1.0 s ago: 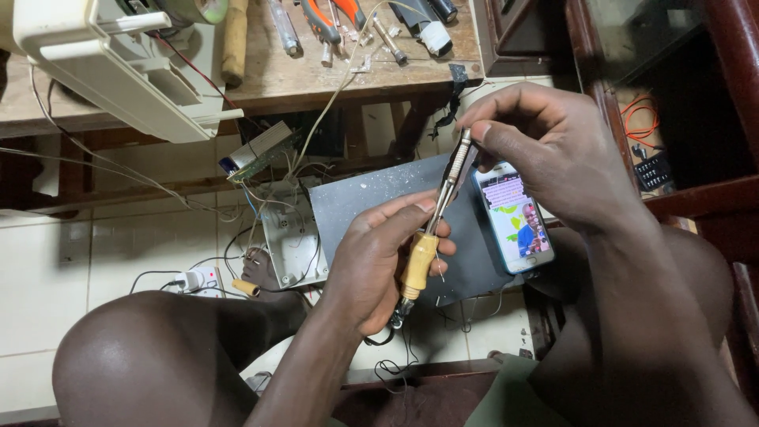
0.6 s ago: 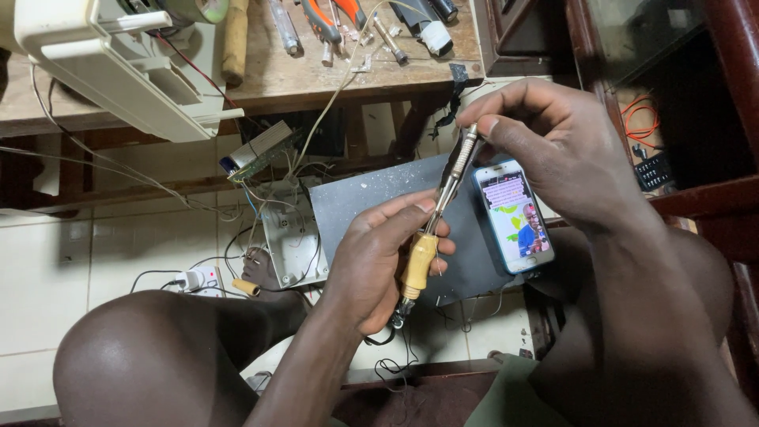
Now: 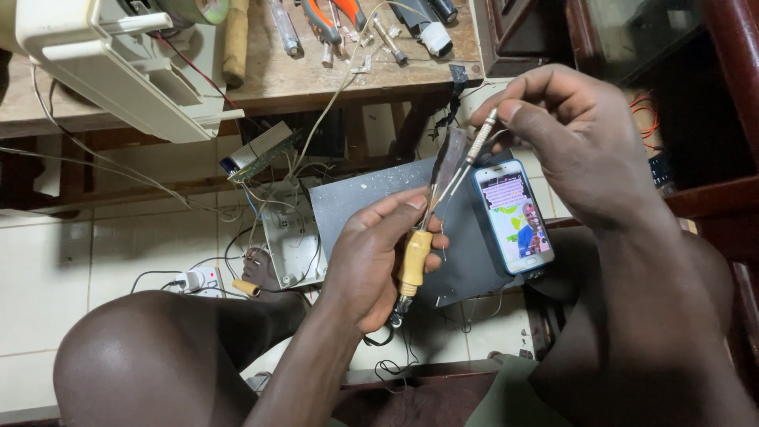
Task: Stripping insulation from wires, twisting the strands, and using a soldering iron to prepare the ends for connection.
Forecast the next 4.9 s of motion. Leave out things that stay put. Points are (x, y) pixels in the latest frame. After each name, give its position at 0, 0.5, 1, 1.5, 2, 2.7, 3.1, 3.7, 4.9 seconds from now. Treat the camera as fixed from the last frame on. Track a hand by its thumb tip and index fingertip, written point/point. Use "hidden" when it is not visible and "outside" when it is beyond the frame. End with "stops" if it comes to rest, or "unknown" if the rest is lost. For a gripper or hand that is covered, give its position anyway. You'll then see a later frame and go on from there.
soldering iron with wooden handle: (419, 249) (410, 240) (391, 232) (367, 221) (376, 219) (374, 228) (376, 224) (397, 226) (389, 213)
ceramic heating element with wire leads: (480, 140) (517, 109) (518, 104) (492, 111) (408, 155) (402, 181) (445, 148) (448, 149) (446, 155)
left hand: (422, 201)/(436, 192) (416, 195)/(423, 185) (397, 185)/(411, 175) (365, 174)/(350, 170) (391, 179)/(385, 162) (395, 176)/(404, 177) (379, 201)/(396, 192) (405, 201)/(386, 193) (397, 197)/(393, 183)
right hand: (504, 105)/(495, 107) (542, 81)/(543, 87) (544, 88)/(533, 78) (506, 111)/(513, 97) (433, 169)/(440, 156) (415, 201)/(420, 179) (444, 170)/(440, 146) (417, 174)/(418, 150) (420, 154)/(422, 171)

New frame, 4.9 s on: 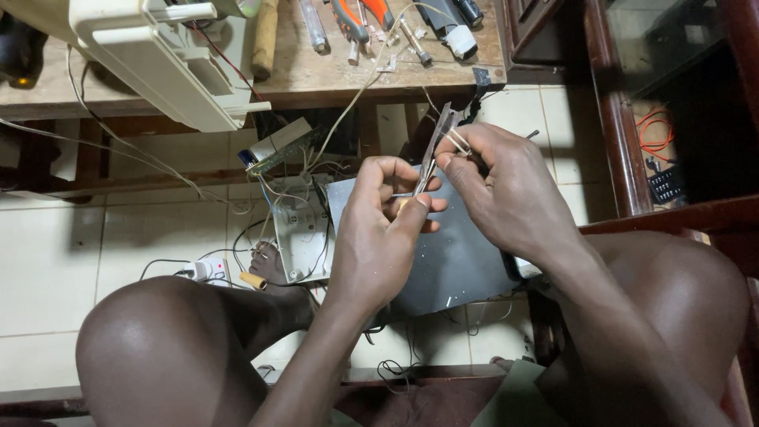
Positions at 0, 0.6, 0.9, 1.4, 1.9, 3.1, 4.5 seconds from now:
soldering iron with wooden handle: (412, 211) (412, 208) (412, 213) (387, 223) (383, 221) (370, 219) (398, 222)
ceramic heating element with wire leads: (472, 157) (474, 162) (479, 158) (458, 170) (428, 186) (440, 217) (441, 247)
left hand: (420, 196)/(416, 182) (415, 199)/(427, 171) (413, 197)/(412, 173) (421, 183)/(380, 147) (412, 177)/(377, 149) (400, 171)/(366, 151) (402, 197)/(372, 158)
right hand: (446, 154)/(446, 171) (441, 158)/(438, 169) (448, 162)/(443, 154) (439, 176)/(445, 172) (417, 193)/(423, 184) (432, 240)/(451, 235) (450, 179)/(444, 170)

